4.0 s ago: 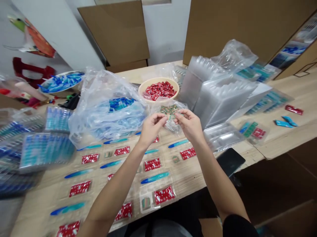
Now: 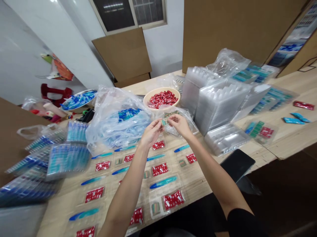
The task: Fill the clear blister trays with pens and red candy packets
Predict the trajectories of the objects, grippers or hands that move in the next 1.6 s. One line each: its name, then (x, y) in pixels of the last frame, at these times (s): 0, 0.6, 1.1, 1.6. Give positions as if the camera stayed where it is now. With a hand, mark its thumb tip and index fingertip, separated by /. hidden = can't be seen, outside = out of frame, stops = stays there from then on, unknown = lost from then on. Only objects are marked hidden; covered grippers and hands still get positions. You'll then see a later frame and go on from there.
bunch of small green packets: (164, 122) (167, 121) (173, 119) hidden
left hand: (164, 121)/(162, 120) (167, 120)/(164, 117) (172, 121)/(174, 113) (173, 117)/(173, 111)
right hand: (167, 120)/(168, 121) (166, 123)/(167, 120) (168, 119)/(170, 118) (170, 116)/(172, 115)

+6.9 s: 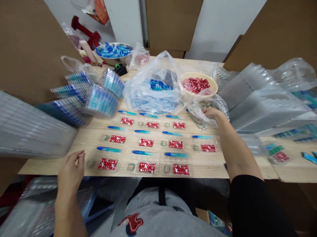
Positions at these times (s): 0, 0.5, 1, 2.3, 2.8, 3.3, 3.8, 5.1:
bunch of small green packets: hidden (206, 106) (217, 114) (218, 113) (216, 111) (215, 111) (216, 110) (234, 150)
left hand: (84, 155)/(85, 155) (110, 141)/(112, 139) (202, 111)/(204, 110) (209, 111)/(211, 111) (207, 108)/(210, 109) (206, 109)/(209, 107) (207, 111)/(212, 107) (219, 150)/(236, 144)

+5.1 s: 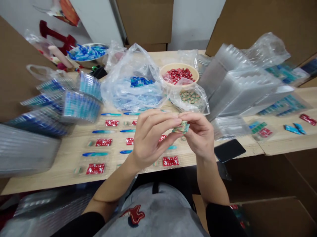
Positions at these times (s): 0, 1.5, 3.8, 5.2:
bunch of small green packets: (181, 127) hidden (98, 124) (98, 124)
right hand: (181, 128)/(179, 119) (184, 147)/(184, 143) (157, 109)/(162, 89) (179, 159)/(183, 157)

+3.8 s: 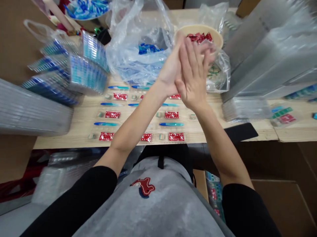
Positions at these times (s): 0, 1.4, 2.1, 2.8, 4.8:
clear blister tray with pen and red packet: (172, 133) (175, 136) (144, 132) (152, 135) (178, 119)
clear blister tray with pen and red packet: (145, 136) (145, 136) (149, 137) (154, 139) (178, 120)
left hand: (169, 36)/(192, 54) (122, 135)/(125, 132) (127, 133)/(129, 132) (136, 137)/(138, 133) (166, 120)/(162, 113)
right hand: (174, 74)/(181, 50) (188, 137)/(191, 136) (156, 132)/(159, 130) (166, 136)/(165, 137) (190, 118)/(189, 120)

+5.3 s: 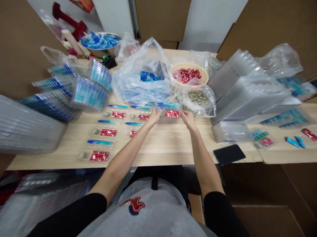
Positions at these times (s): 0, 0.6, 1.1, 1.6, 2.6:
clear blister tray with pen and red packet: (169, 111) (175, 125) (175, 131) stops
clear blister tray with pen and red packet: (169, 113) (175, 126) (175, 132) stops
clear blister tray with pen and red packet: (169, 115) (175, 128) (175, 135) stops
clear blister tray with pen and red packet: (132, 130) (132, 130) (135, 131) (137, 134) (146, 148)
left hand: (161, 109)/(159, 106) (162, 121)/(161, 119) (136, 131)/(135, 126) (121, 137)/(121, 129) (125, 152)/(129, 147)
right hand: (179, 111)/(178, 115) (185, 123)/(183, 125) (187, 134)/(187, 129) (146, 141)/(147, 135) (194, 103)/(193, 104)

